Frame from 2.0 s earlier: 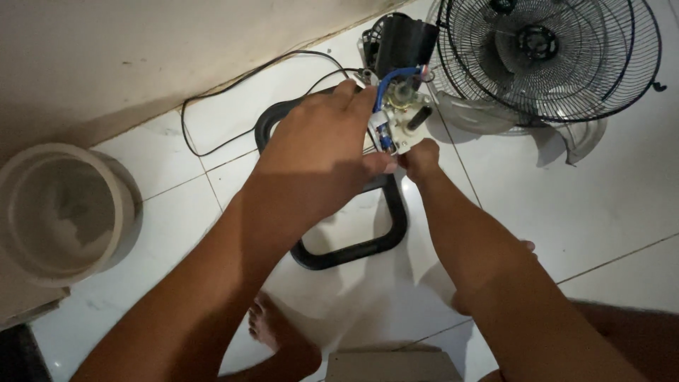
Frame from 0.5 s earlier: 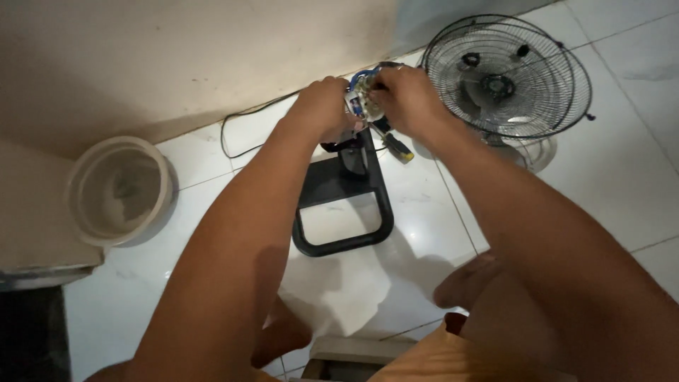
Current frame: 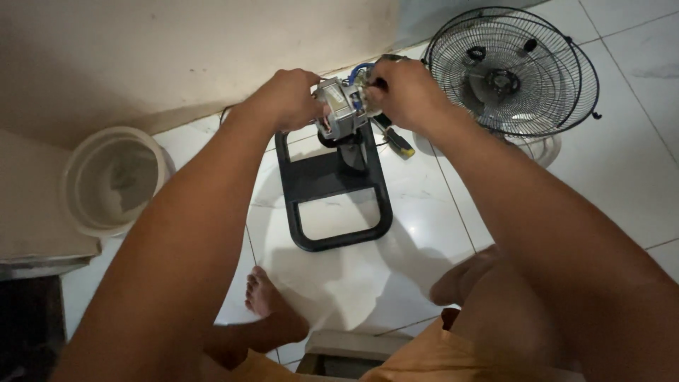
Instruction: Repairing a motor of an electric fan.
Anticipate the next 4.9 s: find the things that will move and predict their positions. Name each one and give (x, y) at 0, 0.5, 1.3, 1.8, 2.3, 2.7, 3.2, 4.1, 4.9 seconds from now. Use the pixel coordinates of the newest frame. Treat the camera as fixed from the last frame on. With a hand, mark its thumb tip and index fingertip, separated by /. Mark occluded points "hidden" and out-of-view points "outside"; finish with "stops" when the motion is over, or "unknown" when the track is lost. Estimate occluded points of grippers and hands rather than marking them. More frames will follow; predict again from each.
metal fan motor with shaft: (339, 107) (330, 110) (341, 97) (342, 95) (341, 90) (343, 91) (347, 94) (349, 100) (344, 99)
black fan stand with loop base: (331, 174) (331, 174) (335, 195) (333, 201) (323, 208) (337, 213) (310, 208) (315, 201) (300, 193)
left hand: (326, 115)/(314, 86) (274, 120)/(282, 112) (342, 126)/(334, 111) (345, 128)/(337, 112) (338, 123)/(329, 105) (346, 127)/(335, 110) (345, 135)/(335, 117) (349, 137)/(341, 114) (340, 132)/(323, 118)
right hand: (369, 95)/(376, 85) (342, 154)/(304, 85) (330, 136)/(318, 80) (338, 136)/(322, 77) (336, 132)/(322, 63) (338, 133)/(320, 71) (340, 136)/(326, 83) (346, 139)/(324, 88) (349, 136)/(334, 85)

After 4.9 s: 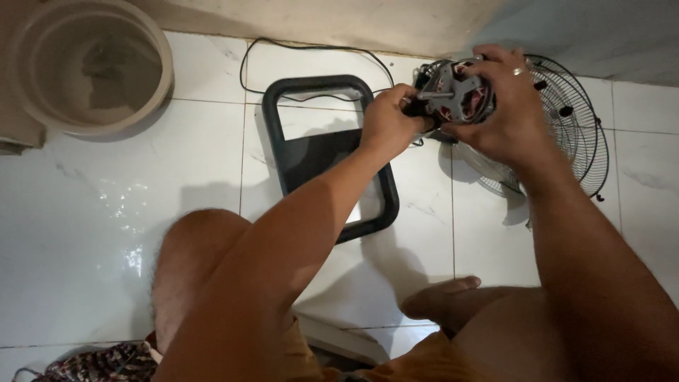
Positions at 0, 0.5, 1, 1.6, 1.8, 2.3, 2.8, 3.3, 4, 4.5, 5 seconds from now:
metal fan motor with shaft: (464, 93) (448, 92) (451, 97) (457, 98) (451, 95) (454, 98) (446, 99) (444, 99) (434, 113) stops
black fan stand with loop base: (330, 159) (335, 164) (340, 165) (339, 165) (340, 164) (342, 165) (343, 164) (346, 165) (356, 168) stops
left hand: (434, 124)/(421, 99) (421, 123)/(420, 104) (420, 126)/(413, 107) (423, 128)/(418, 109) (426, 128)/(421, 108) (424, 130)/(417, 109) (422, 130)/(419, 107) (419, 131)/(417, 103) (393, 132)/(402, 118) (400, 135)/(403, 112) (399, 133)/(406, 116)
right hand: (447, 133)/(468, 75) (424, 136)/(461, 75) (435, 139)/(462, 77) (448, 140)/(452, 76) (452, 137)/(446, 74) (446, 145)/(457, 67) (451, 135)/(437, 76) (444, 146)/(448, 56) (488, 99)/(467, 104) (468, 91)/(454, 93) (459, 94)/(446, 96)

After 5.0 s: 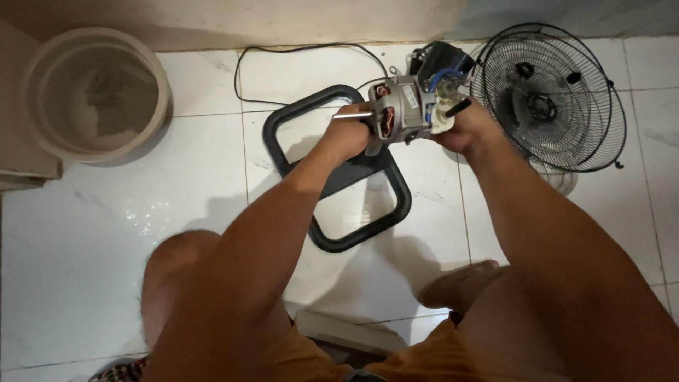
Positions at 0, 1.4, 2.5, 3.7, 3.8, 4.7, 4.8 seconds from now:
metal fan motor with shaft: (405, 108) (398, 103) (394, 98) (396, 95) (394, 96) (400, 95) (401, 95)
black fan stand with loop base: (337, 168) (321, 167) (316, 166) (319, 166) (319, 167) (327, 158) (332, 159)
left hand: (375, 131)/(381, 112) (362, 102)/(376, 96) (362, 99)/(367, 95) (361, 112)/(369, 104) (360, 112)/(369, 103) (370, 102)/(379, 106) (372, 100)/(380, 107)
right hand: (428, 84)/(415, 88) (396, 151)/(400, 63) (401, 145)/(397, 61) (399, 138)/(392, 57) (398, 139)/(393, 55) (386, 141)/(387, 54) (378, 136)/(384, 59)

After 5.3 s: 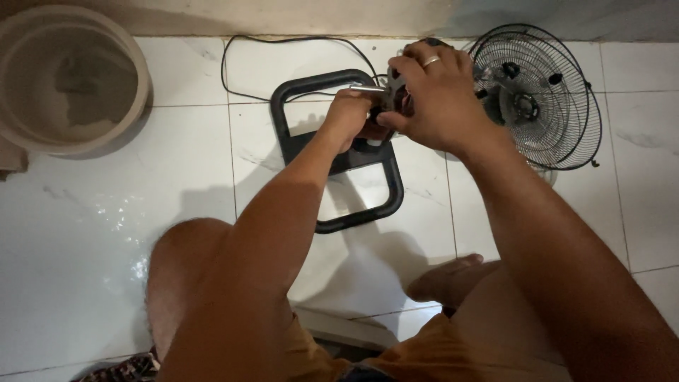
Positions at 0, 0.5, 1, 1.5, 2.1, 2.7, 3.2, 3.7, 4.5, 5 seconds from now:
metal fan motor with shaft: (403, 93) (415, 93) (415, 83) (417, 81) (419, 86) (415, 90) (415, 93) (414, 94) (406, 95) (405, 95)
black fan stand with loop base: (337, 151) (346, 153) (360, 151) (365, 154) (360, 155) (347, 152) (341, 153) (345, 154) (349, 153) (361, 153)
left hand: (372, 102)/(385, 103) (367, 77)/(373, 88) (376, 112)/(376, 88) (377, 106)/(379, 100) (378, 111)/(376, 104) (383, 120)/(380, 101) (378, 112)/(376, 98) (381, 116)/(379, 105) stops
right hand: (385, 125)/(394, 63) (437, 70)/(469, 16) (449, 115)/(461, 54) (456, 94)/(457, 44) (455, 100)/(458, 48) (435, 128)/(454, 68) (424, 133)/(455, 78) (418, 133)/(444, 59) (404, 136)/(421, 56) (397, 125)/(420, 50)

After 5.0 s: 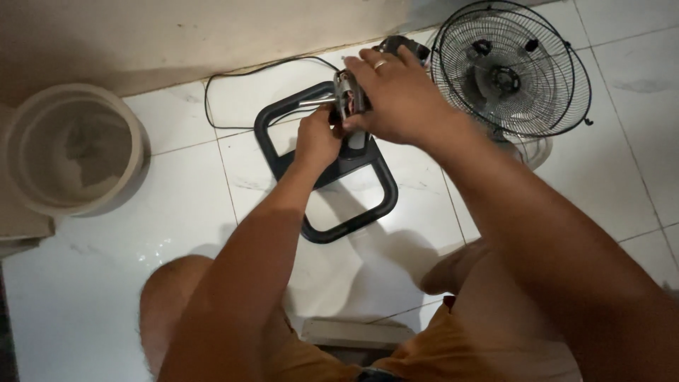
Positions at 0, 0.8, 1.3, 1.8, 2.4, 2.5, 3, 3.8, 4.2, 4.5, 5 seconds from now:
metal fan motor with shaft: (354, 98) (351, 96) (349, 95) (347, 96) (345, 95) (343, 94) (345, 94) (345, 93) (346, 82) (348, 81) (350, 86)
black fan stand with loop base: (327, 162) (327, 160) (329, 164) (333, 170) (332, 170) (329, 169) (330, 170) (327, 169) (321, 163) (317, 160) (312, 169)
left hand: (340, 125)/(339, 108) (339, 121)/(338, 111) (341, 123)/(336, 110) (335, 124)/(333, 104) (334, 125)/(329, 102) (334, 123)/(330, 101) (332, 119)/(330, 102) (332, 120)/(331, 104) (338, 116)/(333, 111) (337, 114)/(334, 111) (330, 116)/(329, 101)
right hand: (347, 129)/(350, 55) (346, 129)/(351, 57) (343, 128)/(347, 57) (336, 127)/(343, 60) (333, 126)/(341, 62) (332, 126)/(341, 61) (333, 130)/(342, 64) (326, 127)/(338, 60) (312, 98)/(337, 60) (311, 94)/(337, 55) (346, 75)/(356, 48)

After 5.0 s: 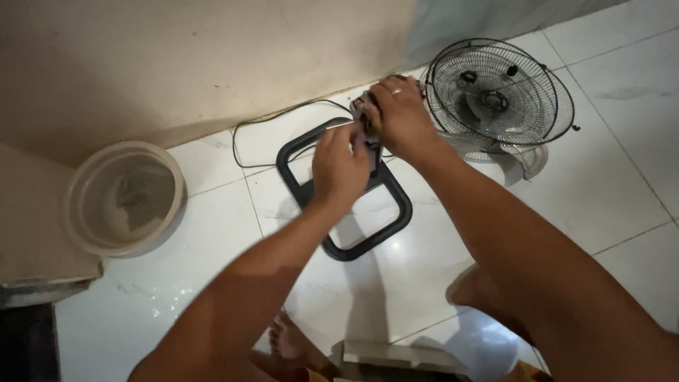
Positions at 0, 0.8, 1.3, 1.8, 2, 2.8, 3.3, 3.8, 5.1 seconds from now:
metal fan motor with shaft: (371, 115) (396, 102) (390, 104) (382, 106) (384, 108) (381, 103) (378, 106) (374, 105) (383, 105)
black fan stand with loop base: (345, 188) (354, 186) (349, 179) (364, 182) (364, 182) (366, 183) (368, 177) (368, 177) (371, 172)
left hand: (358, 139)/(356, 128) (391, 117)/(385, 86) (392, 115)/(385, 92) (376, 120)/(376, 87) (372, 127)/(376, 86) (378, 128)/(375, 79) (360, 129)/(348, 83) (345, 123)/(352, 117) (355, 107)/(354, 94)
right hand: (368, 106)/(374, 85) (409, 95)/(407, 78) (395, 107)/(393, 86) (388, 103)/(386, 80) (390, 105)/(383, 85) (386, 120)/(387, 83) (403, 88)/(406, 65) (377, 120)/(378, 77) (385, 96)/(393, 78)

